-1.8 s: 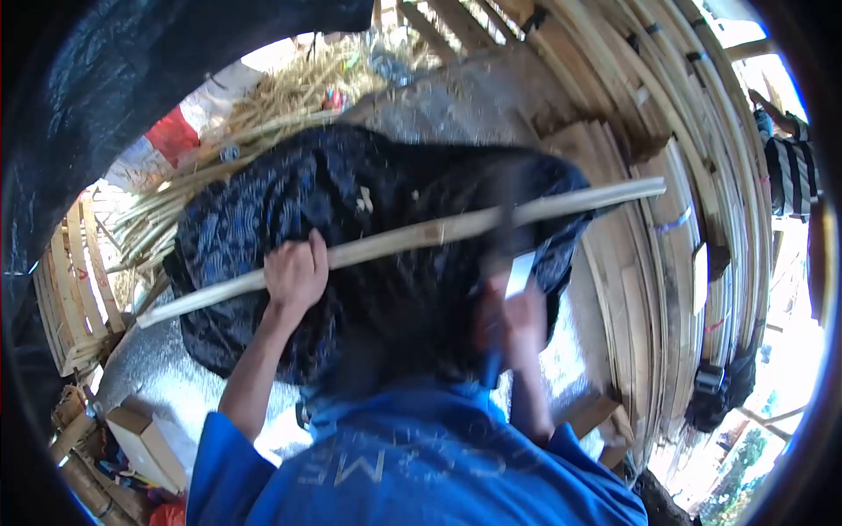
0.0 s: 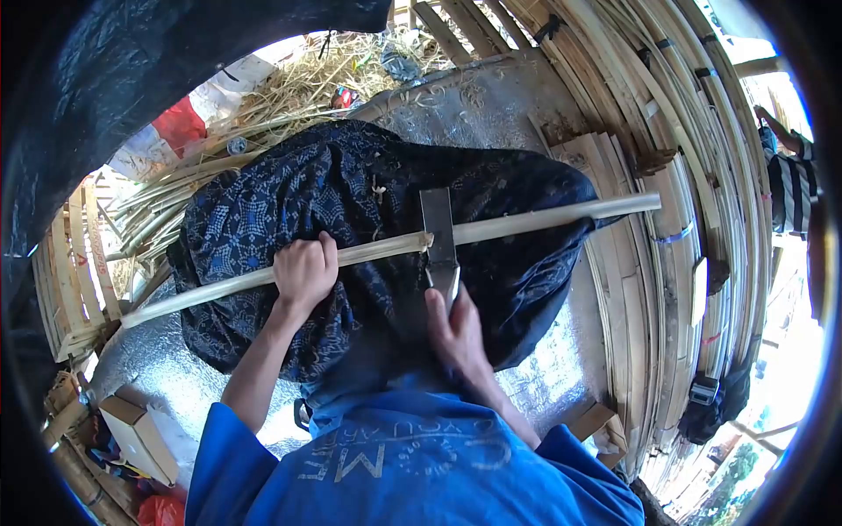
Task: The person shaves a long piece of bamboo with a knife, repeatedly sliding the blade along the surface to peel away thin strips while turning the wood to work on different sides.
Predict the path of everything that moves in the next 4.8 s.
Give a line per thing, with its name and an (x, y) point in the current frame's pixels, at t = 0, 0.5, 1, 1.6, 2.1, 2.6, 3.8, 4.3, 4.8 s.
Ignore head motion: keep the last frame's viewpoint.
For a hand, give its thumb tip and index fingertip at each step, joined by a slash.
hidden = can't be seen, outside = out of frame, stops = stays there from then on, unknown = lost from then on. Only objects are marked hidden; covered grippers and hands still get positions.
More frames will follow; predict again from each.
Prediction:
long bamboo strip: (395, 246) (397, 243) (398, 239) (426, 232) (424, 233) (410, 237) (403, 238) (401, 235) (391, 239)
broad-bladed knife: (443, 263) (512, 270) (564, 252) (678, 260) (639, 266) (454, 263) (462, 267) (621, 264) (436, 259)
left hand: (325, 234)/(317, 265) (325, 232)/(318, 263) (332, 226)/(319, 258) (326, 231)/(322, 249) (316, 235)/(308, 264) stops
right hand: (450, 296)/(458, 284) (505, 282)/(493, 286) (557, 259)/(541, 269) (684, 271)/(655, 255) (638, 276)/(601, 265) (479, 275)/(478, 274) (465, 282)/(464, 279) (584, 276)/(560, 265) (455, 276)/(461, 267)

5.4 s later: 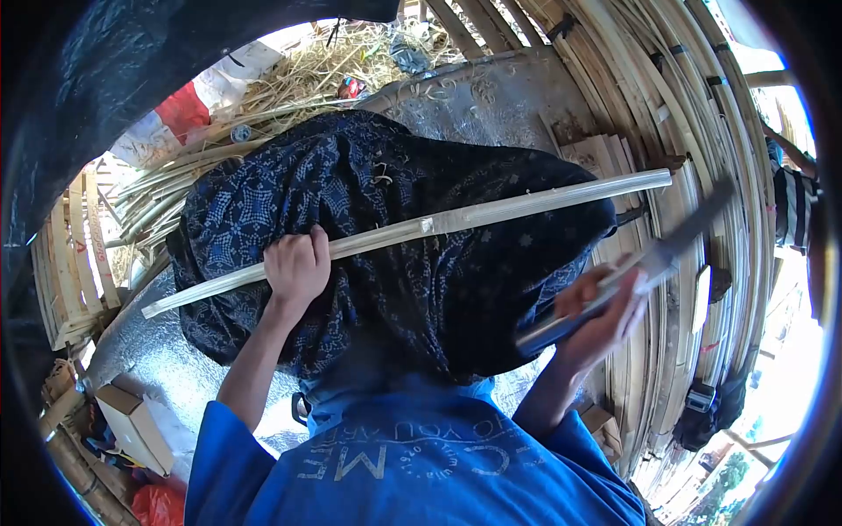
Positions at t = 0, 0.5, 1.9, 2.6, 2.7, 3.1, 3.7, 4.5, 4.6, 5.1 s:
long bamboo strip: (408, 230) (406, 229) (376, 235) (413, 234) (424, 233) (457, 226) (448, 221) (445, 241) (448, 242) (488, 227)
broad-bladed knife: (645, 268) (656, 255) (585, 226) (600, 241) (599, 240) (638, 265) (657, 257) (656, 227) (646, 224) (642, 232)
left hand: (317, 226)/(309, 255) (318, 227)/(311, 247) (153, 304)/(157, 300) (181, 268)/(170, 259) (273, 246)/(264, 226) (421, 246)/(409, 225) (397, 240)/(382, 230) (400, 253)/(373, 258) (406, 256)/(379, 257) (480, 232)/(444, 235)
right hand: (609, 279)/(585, 263) (641, 263)/(619, 250) (585, 226)/(562, 224) (597, 245)/(577, 248) (593, 246)/(574, 250) (636, 267)/(617, 271) (666, 258)/(641, 252) (662, 211)/(648, 222) (658, 211)/(641, 224) (653, 215)/(638, 225)

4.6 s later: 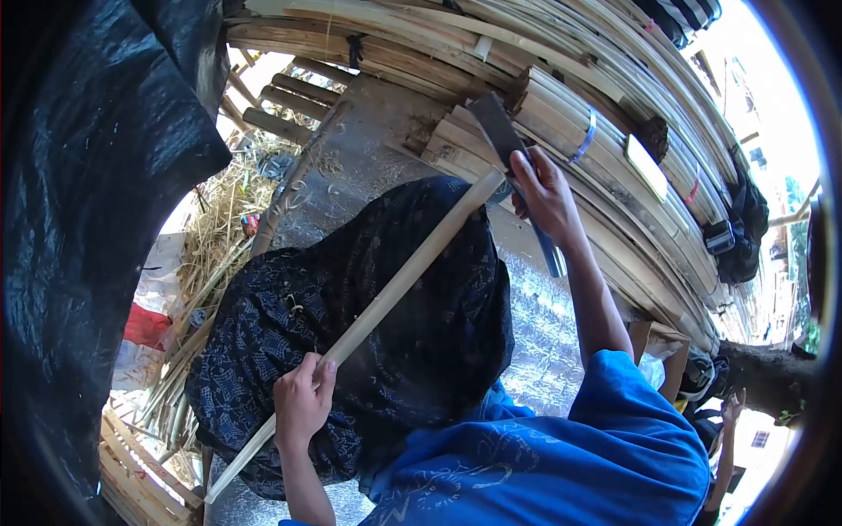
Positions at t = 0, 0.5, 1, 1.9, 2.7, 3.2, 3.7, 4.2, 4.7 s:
long bamboo strip: (363, 326) (377, 298) (396, 288) (408, 277) stops
broad-bladed knife: (518, 174) (520, 183) (538, 158) (533, 177) (520, 188) (520, 191) (538, 163) (544, 141) (543, 148)
left hand: (337, 362)/(324, 371) (369, 310)/(351, 328) (412, 275)/(396, 293) stops
right hand: (517, 154)/(517, 174) (515, 162)/(515, 177) (535, 145)/(534, 160) (527, 158)/(530, 179) (514, 173)/(519, 190) (516, 178)/(521, 195) (529, 158)/(531, 177) (535, 125)/(542, 150) (535, 124)/(539, 146)

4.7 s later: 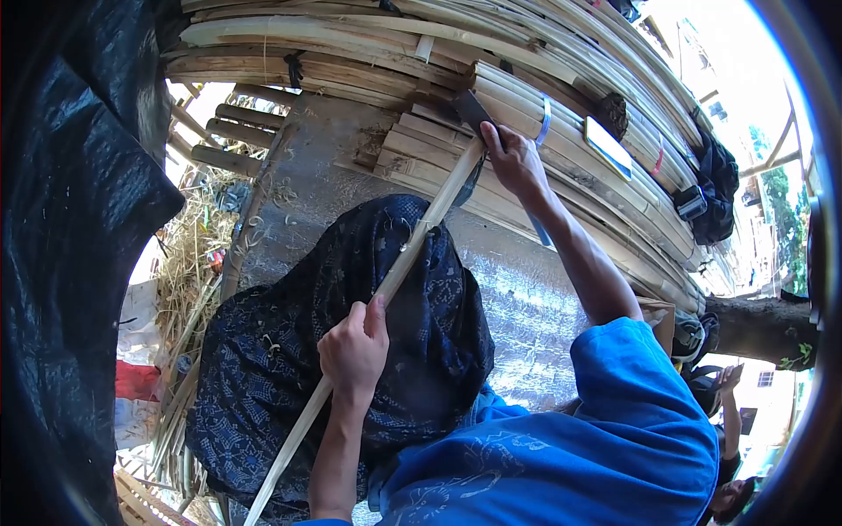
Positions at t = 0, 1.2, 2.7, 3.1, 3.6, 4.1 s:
broad-bladed knife: (497, 147) (493, 159) (505, 149) (502, 159) (462, 218) (509, 139)
left hand: (378, 298)/(366, 327) (379, 299)/(368, 327) (379, 298)/(369, 327) (381, 298)/(369, 328) (380, 300)/(370, 328) (379, 280)/(373, 311)
right hand: (485, 124)/(493, 145) (481, 140)/(490, 162) (495, 129)/(505, 152) (489, 140)/(496, 160) (454, 207)/(467, 224) (495, 115)/(501, 142)

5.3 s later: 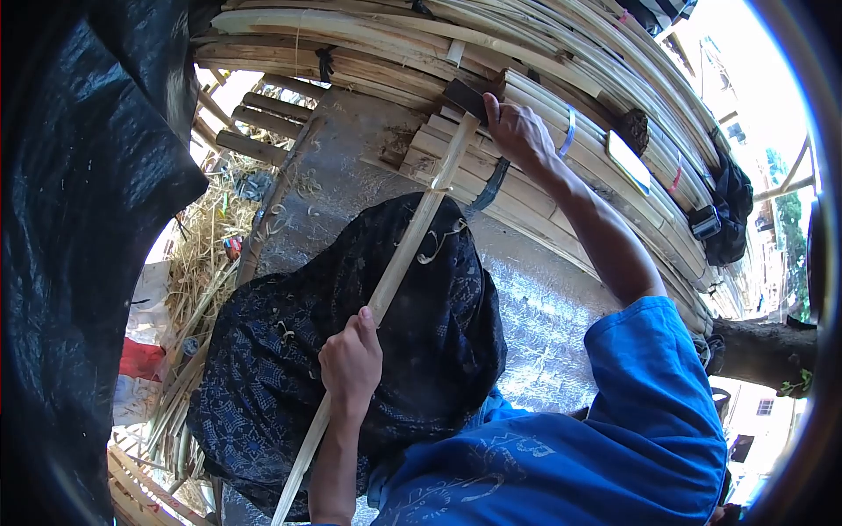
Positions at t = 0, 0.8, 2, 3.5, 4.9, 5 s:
long bamboo strip: (379, 305) (381, 306) (382, 306) (391, 300) (395, 314) (397, 307)
broad-bladed knife: (495, 120) (486, 155) (476, 209) (496, 126) (518, 117) (518, 111)
left hand: (363, 308)/(365, 326) (367, 312)/(369, 326) (368, 312)/(367, 324) (377, 321)/(377, 341) (371, 355)/(371, 374) (370, 354)/(366, 377)
right hand: (488, 94)/(502, 127) (479, 138)/(491, 167) (476, 193)/(477, 216) (488, 103)/(498, 137) (512, 91)/(521, 127) (513, 84)/(522, 116)

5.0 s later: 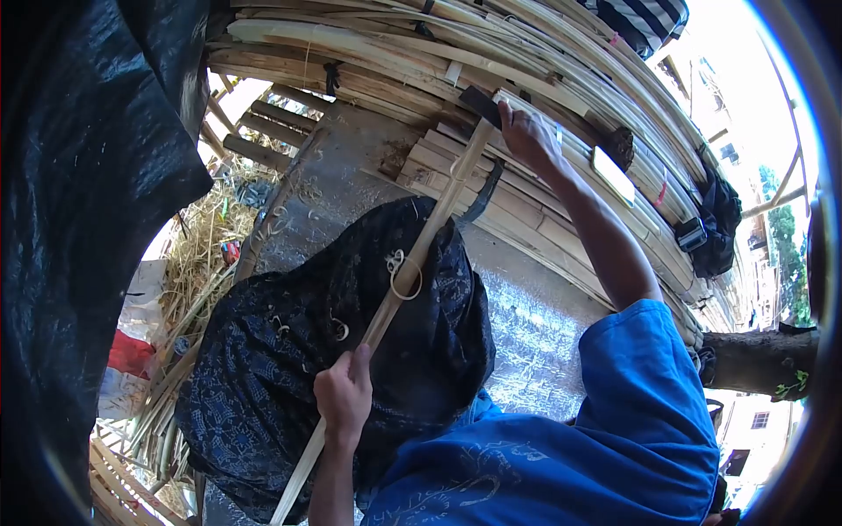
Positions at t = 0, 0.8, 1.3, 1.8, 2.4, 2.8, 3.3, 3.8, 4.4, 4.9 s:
long bamboo strip: (391, 302) (395, 303) (393, 304) (392, 306) (404, 291) (398, 301) (397, 299) (405, 287) (385, 314) (267, 297)
broad-bladed knife: (508, 126) (497, 156) (483, 193) (498, 151) (501, 127) (482, 155) (522, 125) (505, 139) (445, 242) (395, 276)
left hand: (363, 345)/(358, 371) (366, 342)/(363, 369) (367, 342)/(363, 366) (367, 344)/(364, 367) (367, 344)/(364, 370) (369, 343)/(364, 369) (367, 343)/(364, 369) (369, 342)/(364, 368) (353, 355)/(348, 381) (248, 369)/(255, 391)
right hand: (503, 101)/(512, 131) (492, 135)/(498, 162) (482, 178)/(484, 202) (491, 136)/(498, 163) (495, 107)/(504, 136) (478, 136)/(488, 170) (507, 106)/(530, 136) (490, 123)/(513, 151) (435, 232)/(462, 254) (384, 243)/(380, 267)

